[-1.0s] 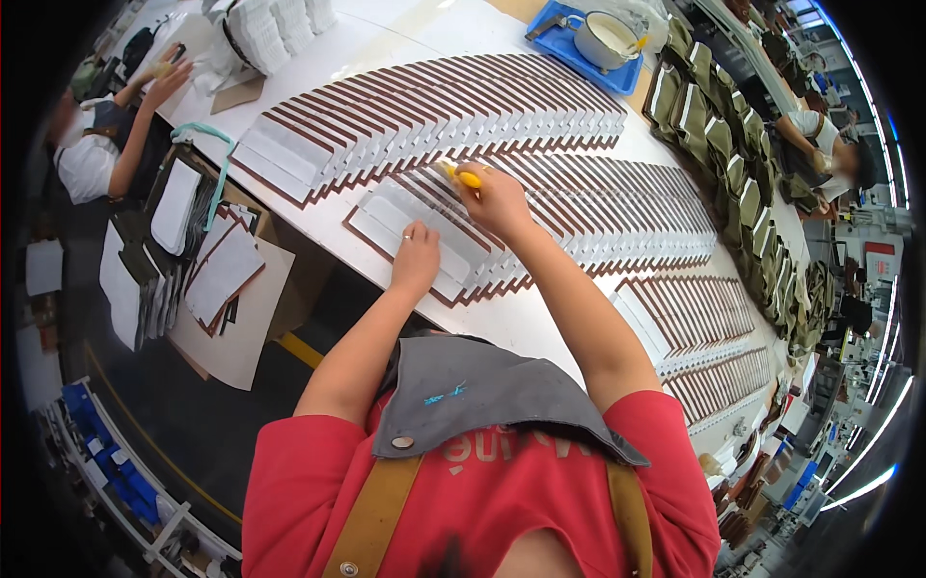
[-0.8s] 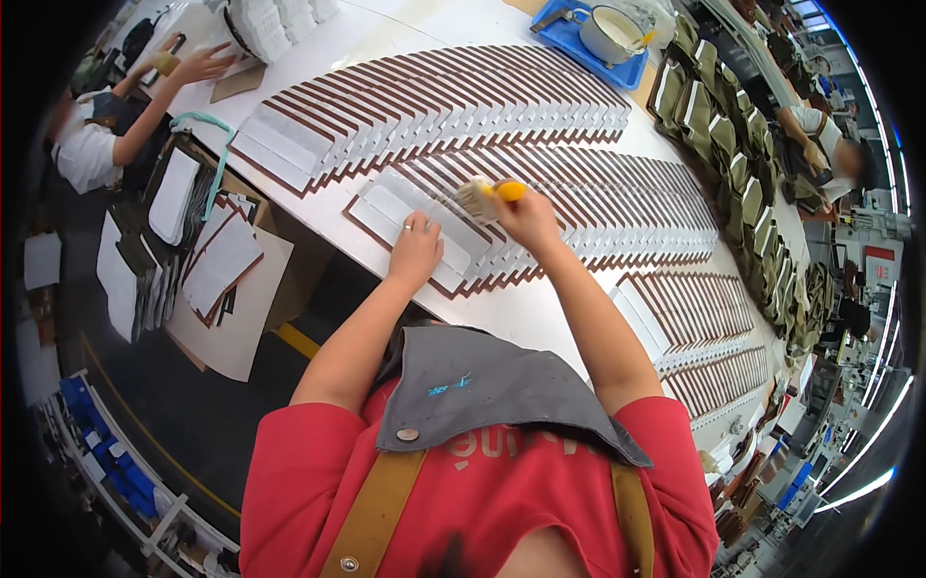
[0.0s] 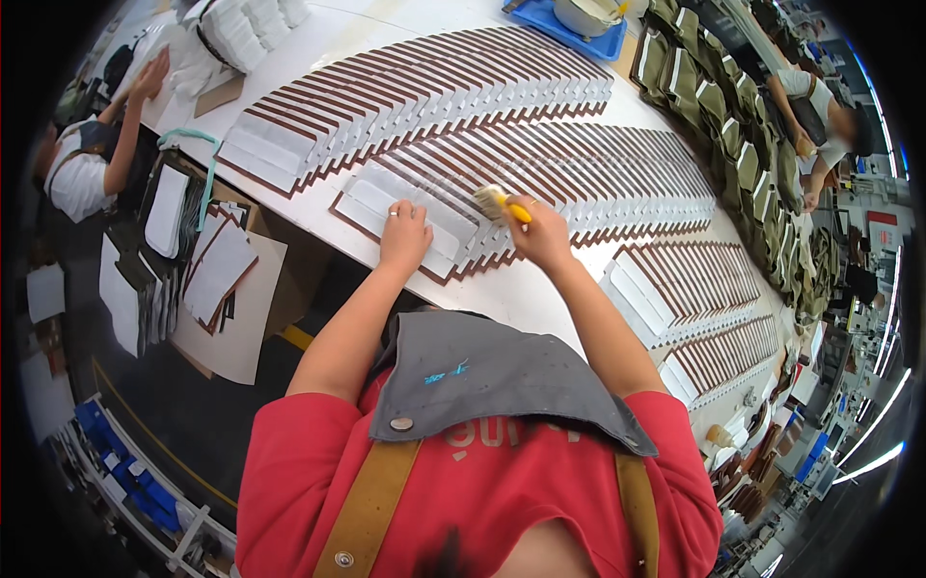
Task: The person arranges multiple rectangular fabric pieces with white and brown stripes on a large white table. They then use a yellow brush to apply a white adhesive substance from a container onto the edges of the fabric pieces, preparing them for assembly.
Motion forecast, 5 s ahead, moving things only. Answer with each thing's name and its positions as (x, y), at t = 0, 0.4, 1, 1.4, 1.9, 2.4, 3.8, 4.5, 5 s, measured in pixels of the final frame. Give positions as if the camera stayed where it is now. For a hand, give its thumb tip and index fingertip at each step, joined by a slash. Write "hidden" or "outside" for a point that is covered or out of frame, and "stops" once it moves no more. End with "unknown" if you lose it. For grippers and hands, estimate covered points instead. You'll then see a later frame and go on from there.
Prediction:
yellow-handled glue brush: (503, 205) (447, 188) (539, 154) (574, 183) (570, 181) (512, 149) (564, 187) (594, 167) (484, 142)
left hand: (426, 229)/(419, 214) (425, 228)/(418, 212) (435, 225)/(429, 207) (446, 235)/(445, 218) (443, 234)/(443, 212) (447, 234)/(450, 209) (441, 233)/(441, 195) (452, 215)/(445, 187) (482, 211)/(483, 195)
right hand: (507, 215)/(509, 205) (450, 194)/(452, 184) (532, 154)/(538, 159) (568, 182)/(573, 185) (566, 174)/(569, 185) (508, 148)/(514, 152) (565, 186)/(570, 184) (589, 162)/(590, 170) (487, 148)/(493, 148)

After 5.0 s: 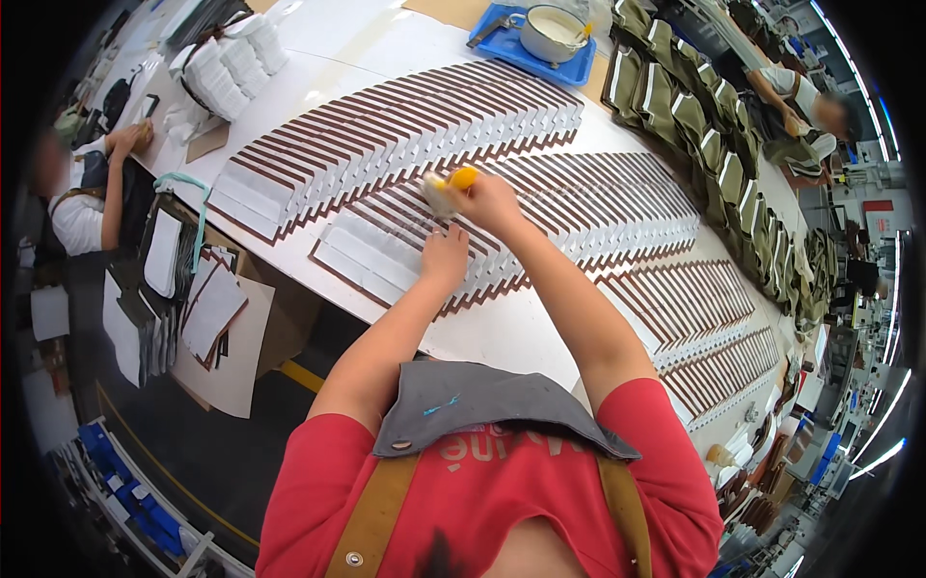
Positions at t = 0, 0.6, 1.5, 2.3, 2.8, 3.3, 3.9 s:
yellow-handled glue brush: (450, 185) (504, 160) (592, 209) (562, 176) (531, 160) (648, 206) (664, 217)
left hand: (457, 251)/(457, 236) (467, 243)/(464, 222) (478, 237)/(481, 213) (495, 238)/(500, 221) (490, 244)/(499, 222) (485, 238)/(492, 220) (478, 235)/(484, 214)
right hand: (453, 191)/(459, 190) (515, 167)/(511, 159) (585, 209)/(588, 211) (559, 181)/(562, 176) (530, 160)/(537, 163) (640, 201)/(641, 205) (665, 215)/(664, 214)

